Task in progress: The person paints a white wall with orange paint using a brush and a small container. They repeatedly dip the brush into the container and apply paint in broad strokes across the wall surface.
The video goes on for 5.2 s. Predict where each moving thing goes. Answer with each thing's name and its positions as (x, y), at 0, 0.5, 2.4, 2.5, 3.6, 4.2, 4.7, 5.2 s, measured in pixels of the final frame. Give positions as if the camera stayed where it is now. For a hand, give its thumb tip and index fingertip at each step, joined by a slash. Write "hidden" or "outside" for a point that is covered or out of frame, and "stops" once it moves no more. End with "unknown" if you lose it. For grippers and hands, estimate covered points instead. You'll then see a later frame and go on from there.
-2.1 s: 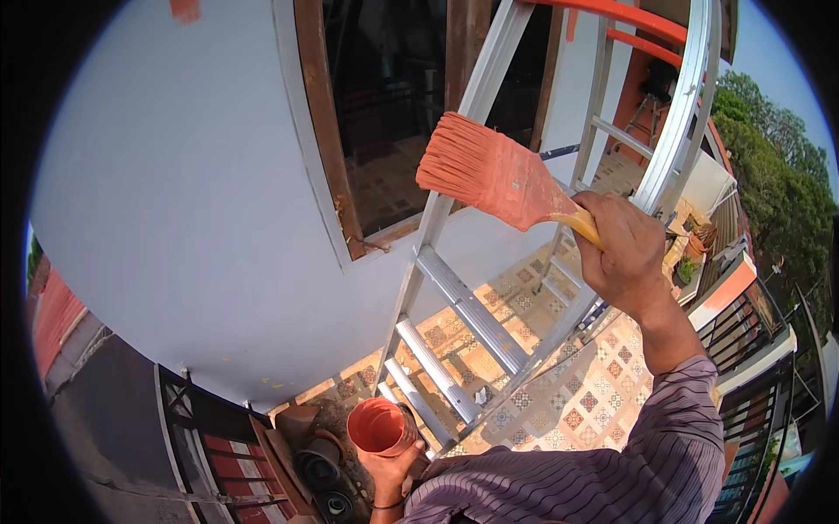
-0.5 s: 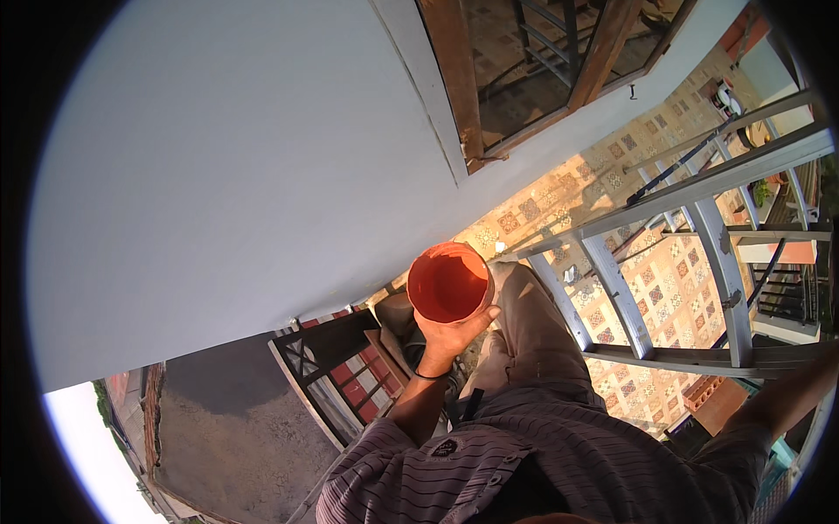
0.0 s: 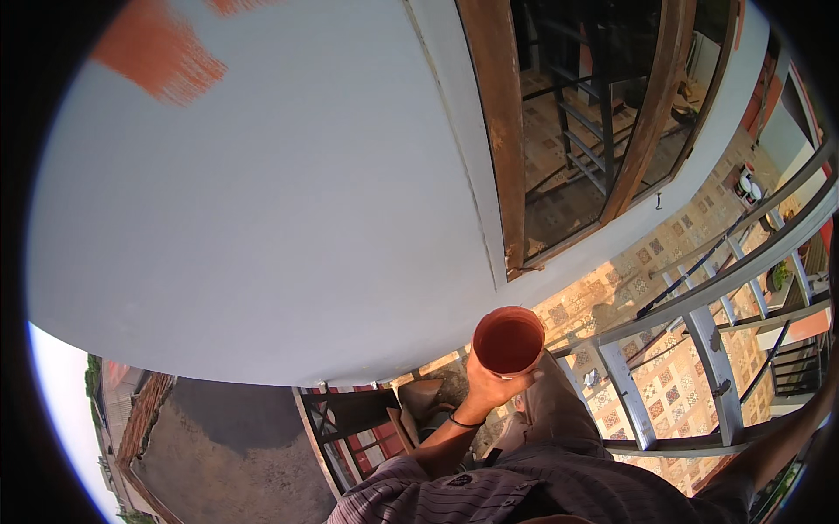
paintbrush with orange-tipped wooden handle: hidden hidden (654, 195) (636, 184) (561, 130) (576, 175) outside (173, 121)
small orange paint container: (509, 343) (606, 290) (435, 288) (420, 287) (316, 293) (366, 293) (370, 286) (389, 308)
left hand: (537, 375)/(506, 322) (617, 341)/(576, 261) (529, 326)/(433, 255) (516, 330)/(423, 262) (426, 326)/(324, 271) (461, 335)/(338, 268) (459, 320)/(315, 257) (440, 332)/(311, 282)

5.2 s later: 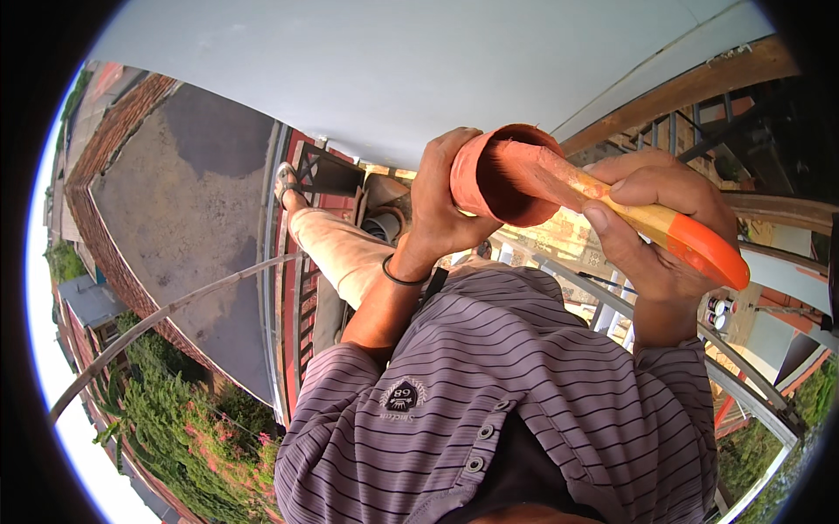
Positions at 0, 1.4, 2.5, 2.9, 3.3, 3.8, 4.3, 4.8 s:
paintbrush with orange-tipped wooden handle: (587, 195) (622, 141) (605, 154) (594, 155) (598, 134) (582, 129) (586, 143) (587, 150)
small orange paint container: (506, 177) (496, 160) (500, 156) (495, 160) (504, 152) (494, 155) (501, 162) (507, 170)
right hand: (582, 206)/(617, 179) (657, 141)/(677, 120) (674, 156)/(626, 154) (661, 158)/(612, 155) (656, 133)/(628, 121) (637, 112)/(615, 114) (636, 126)/(613, 129) (635, 134)/(614, 140)

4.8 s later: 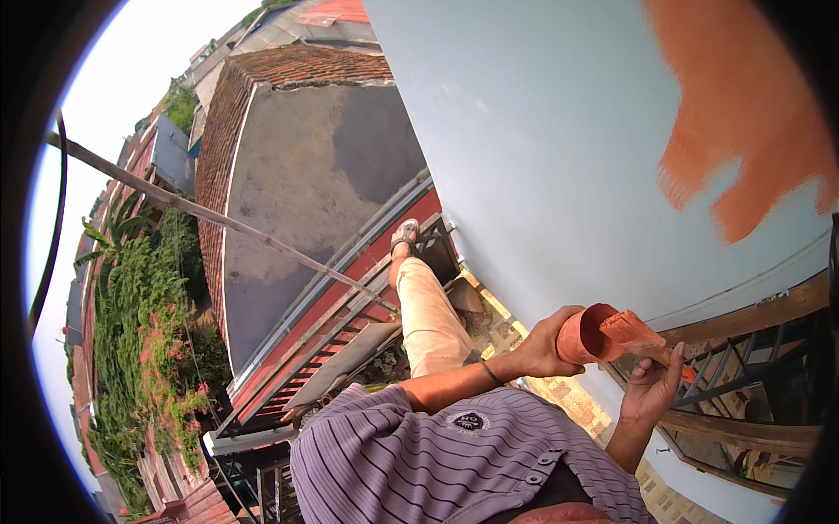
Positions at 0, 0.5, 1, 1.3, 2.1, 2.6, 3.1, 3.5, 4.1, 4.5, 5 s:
paintbrush with orange-tipped wooden handle: (649, 346) (645, 342) (648, 337) (647, 335) (631, 332) (709, 324) (739, 340) (733, 355) (730, 310) (739, 318) (775, 381)
small orange paint container: (590, 335) (592, 331) (593, 323) (594, 324) (583, 311) (566, 285) (573, 297) (595, 308) (572, 296) (582, 292) (560, 298)
left hand: (580, 370)/(589, 310) (583, 367)/(591, 306) (584, 358)/(591, 298) (586, 359)/(593, 300) (585, 347)/(590, 293) (569, 328)/(574, 281) (570, 344)/(578, 292) (594, 352)/(603, 292) (579, 342)/(580, 283) (583, 335)/(579, 270) (565, 347)/(570, 290)
right hand: (685, 346)/(670, 345) (680, 342)/(666, 340) (682, 339)/(662, 335) (681, 335)/(662, 331) (660, 336)/(641, 333) (721, 336)/(724, 330) (741, 354)/(750, 349) (737, 367)/(743, 365) (735, 326)/(744, 321) (749, 330)/(754, 323) (769, 407)/(779, 399)

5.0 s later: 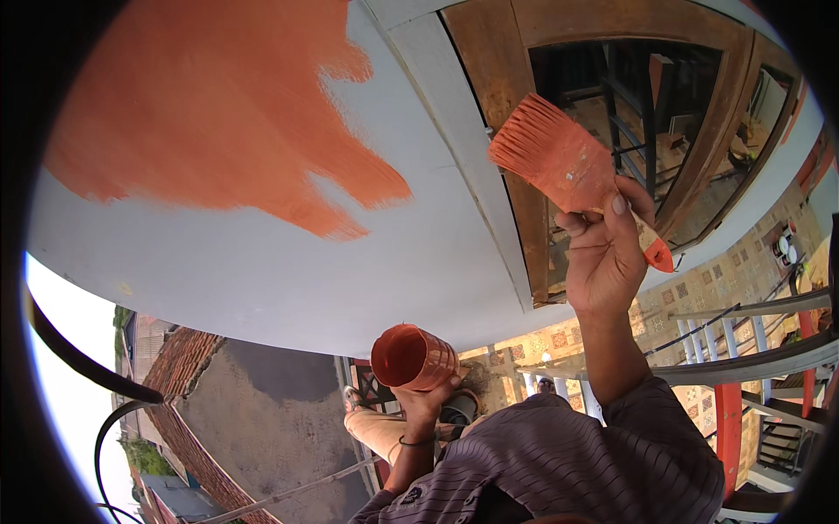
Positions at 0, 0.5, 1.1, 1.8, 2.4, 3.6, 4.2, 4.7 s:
paintbrush with orange-tipped wooden handle: (586, 183) (366, 142) (365, 105) (361, 106) (371, 98) stops
small orange paint container: (412, 359) (407, 373) (403, 377) (399, 376) (395, 380) stops
left hand: (454, 376)/(414, 344) (452, 387)/(398, 354) (452, 390)/(397, 355) (447, 393)/(396, 359) stops
right hand: (614, 204)/(618, 178) (381, 184)/(368, 180) (377, 154)/(368, 135) (382, 157)/(367, 140) (383, 151)/(370, 130) (380, 157)/(372, 124) (380, 158)/(386, 124) (378, 151)/(372, 124)

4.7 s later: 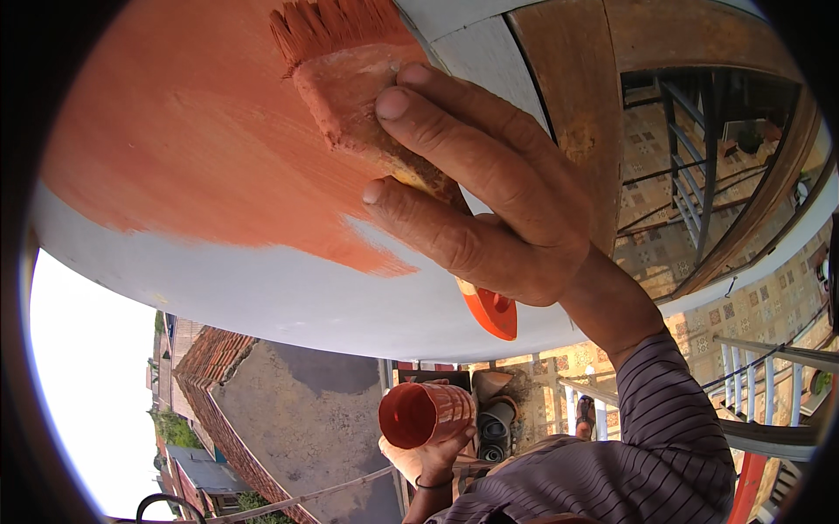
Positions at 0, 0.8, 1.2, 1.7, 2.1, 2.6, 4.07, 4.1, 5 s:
paintbrush with orange-tipped wooden handle: (387, 141) (399, 146) (405, 151) (414, 157) (425, 160) (437, 170) (425, 178) (425, 170) (397, 164)
right hand: (396, 213)/(380, 186) (393, 223)/(403, 192) (395, 224)/(406, 195) (409, 234)/(400, 202) (416, 242)/(410, 208) (427, 245)/(421, 214) (423, 235)/(413, 217) (424, 235)/(414, 216) (399, 230)/(388, 212)

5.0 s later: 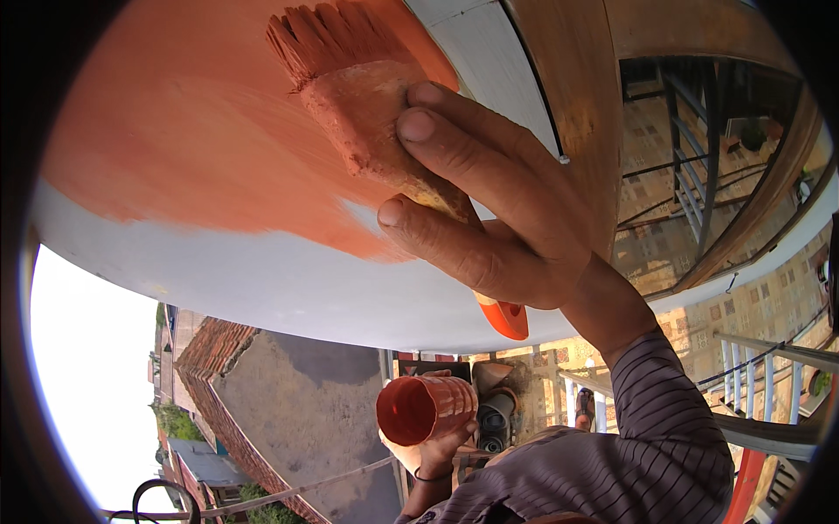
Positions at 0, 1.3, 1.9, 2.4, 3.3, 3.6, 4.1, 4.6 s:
paintbrush with orange-tipped wooden handle: (397, 152) (441, 180) (460, 185) (474, 197) (459, 204) (448, 176) (458, 184) (470, 188)
right hand: (398, 219)/(387, 200) (435, 232)/(426, 215) (449, 241)/(447, 224) (462, 253)/(461, 237) (460, 262)/(454, 257) (447, 228)/(442, 218) (458, 226)/(451, 222) (464, 251)/(463, 231)

